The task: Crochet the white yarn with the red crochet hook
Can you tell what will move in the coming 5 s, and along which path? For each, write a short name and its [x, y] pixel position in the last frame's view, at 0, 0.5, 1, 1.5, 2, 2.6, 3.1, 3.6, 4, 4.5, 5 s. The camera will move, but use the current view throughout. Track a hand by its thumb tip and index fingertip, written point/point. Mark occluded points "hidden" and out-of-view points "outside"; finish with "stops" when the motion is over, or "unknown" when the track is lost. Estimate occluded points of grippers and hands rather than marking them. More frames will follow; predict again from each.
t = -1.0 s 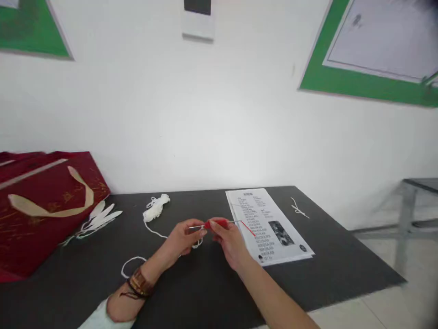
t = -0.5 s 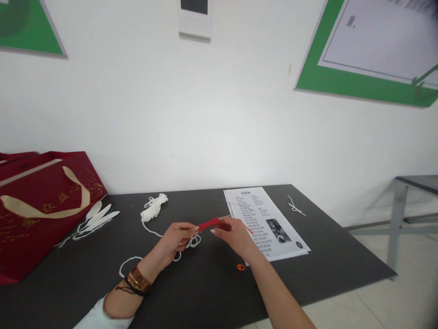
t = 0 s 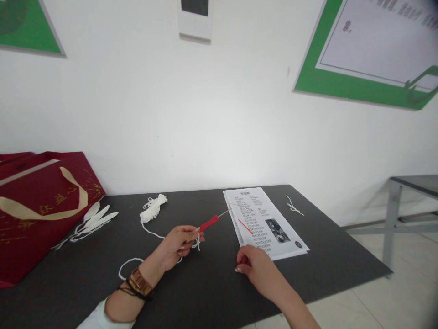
red crochet hook: [209, 223] [206, 218] [207, 215] [206, 215] [206, 215] [207, 215] [205, 213] [202, 211] [201, 210] [202, 210] [207, 212]
orange stitch marker: [240, 266] [204, 226] [198, 227] [197, 227] [199, 226] [200, 227] hidden hidden hidden hidden hidden
left hand: [202, 230]/[202, 236] [198, 226]/[199, 232] [198, 223]/[198, 231] [197, 221]/[198, 228] [198, 222]/[200, 228] [199, 222]/[199, 229] [201, 224]/[201, 231] [199, 222]/[199, 228] [199, 222]/[199, 227] [200, 222]/[197, 229] [202, 225]/[201, 230]
right hand: [241, 268]/[240, 266] [205, 227]/[208, 233] [198, 225]/[198, 225] [196, 228]/[197, 226] [198, 226]/[200, 223] [201, 227]/[199, 224] [204, 223]/[201, 220] [201, 225]/[200, 225] [202, 225]/[198, 225] [203, 223]/[202, 228] [205, 222]/[203, 226]

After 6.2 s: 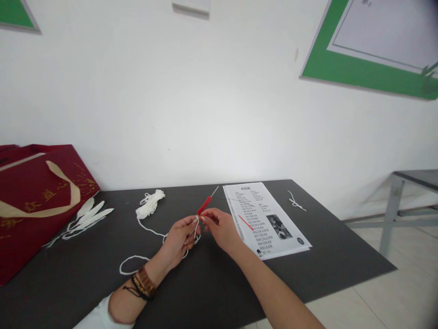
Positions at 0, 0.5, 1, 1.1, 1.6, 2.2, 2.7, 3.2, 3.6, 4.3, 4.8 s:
red crochet hook: [205, 206] [208, 214] [208, 218] [208, 218] [209, 219] [209, 219] [209, 219] stops
orange stitch marker: [201, 217] [200, 218] [199, 223] [199, 223] [199, 225] [198, 225] [198, 226] [199, 226] [200, 224] [205, 224] hidden
white yarn: [196, 229] [196, 231] [196, 233] [196, 233] [196, 234] [195, 235] [195, 237] [197, 235] [195, 231] [195, 236] [193, 240]
left hand: [200, 220]/[201, 224] [199, 223]/[201, 222] [201, 225]/[199, 233] [202, 224]/[200, 232] [202, 226]/[200, 236] [202, 225]/[200, 237] [202, 227]/[200, 237] [200, 229]/[201, 237] [197, 224]/[199, 233] [200, 231]/[202, 234] [198, 233]/[202, 238]
right hand: [204, 217]/[201, 216] [207, 218]/[201, 217] [205, 223]/[200, 222] [205, 223]/[200, 223] [205, 224]/[200, 226] [205, 223]/[200, 225] [204, 225]/[199, 227] [206, 224]/[200, 228] [204, 226]/[201, 226] [208, 223]/[206, 223] [210, 227]/[205, 224]

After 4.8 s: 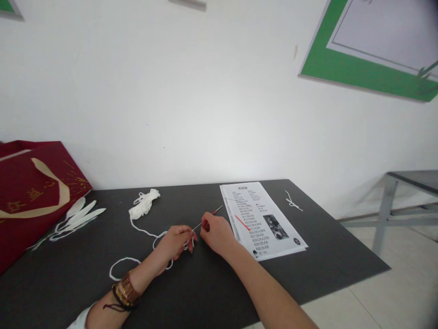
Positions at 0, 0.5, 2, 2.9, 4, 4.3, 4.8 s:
red crochet hook: [208, 218] [209, 216] [213, 222] [219, 215] stops
orange stitch marker: hidden hidden hidden [205, 221] [193, 230] stops
left hand: [193, 234]/[197, 239] [197, 228]/[197, 232] [191, 231]/[190, 234] [187, 222]/[187, 223] [187, 217]/[186, 222] [190, 220]/[191, 222] [192, 221]/[192, 223]
right hand: [206, 228]/[201, 225] [203, 222]/[199, 223] [209, 226]/[201, 230] [209, 213]/[209, 215] [195, 229]/[194, 228] [186, 231]/[184, 233] [190, 229]/[188, 229]

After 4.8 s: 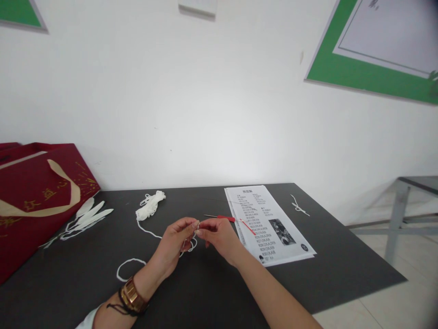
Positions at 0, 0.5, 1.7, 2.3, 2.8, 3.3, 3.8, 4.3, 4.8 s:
left hand: [198, 223]/[198, 226] [204, 229]/[202, 231] [196, 224]/[196, 234] [194, 227]/[192, 239] [196, 228]/[193, 240] [197, 227]/[193, 238] [198, 228]/[194, 240] stops
right hand: [196, 231]/[194, 231] [200, 233]/[197, 236] [203, 233]/[202, 236] [207, 228]/[205, 227] [201, 233]/[198, 231] [200, 240]/[200, 237] [203, 238]/[198, 239] [203, 238]/[198, 238] [203, 238]/[201, 238]

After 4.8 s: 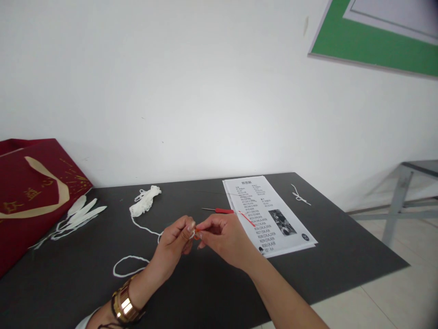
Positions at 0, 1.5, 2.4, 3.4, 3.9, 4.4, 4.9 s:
right hand: [198, 234]/[196, 234] [196, 230]/[194, 228] [197, 229]/[194, 228] [200, 231]/[193, 231] [197, 228]/[193, 229] [193, 227]/[195, 225] [194, 227]/[197, 225]

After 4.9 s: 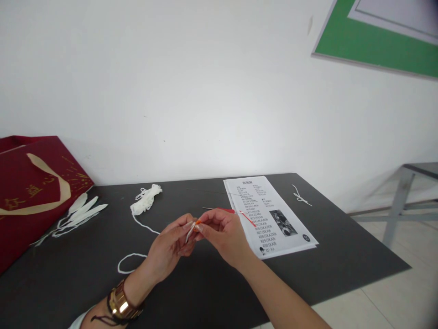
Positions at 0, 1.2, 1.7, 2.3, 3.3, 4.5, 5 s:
left hand: [192, 223]/[191, 235] [194, 237]/[187, 241] [187, 230]/[186, 245] [189, 230]/[187, 244] [190, 226]/[187, 242] [190, 228]/[187, 238] [192, 223]/[192, 238]
right hand: [196, 227]/[199, 224] [200, 230]/[195, 230] [201, 232]/[195, 231] [201, 232]/[195, 229] [197, 228]/[199, 225] [197, 230]/[191, 223] [196, 229]/[187, 226]

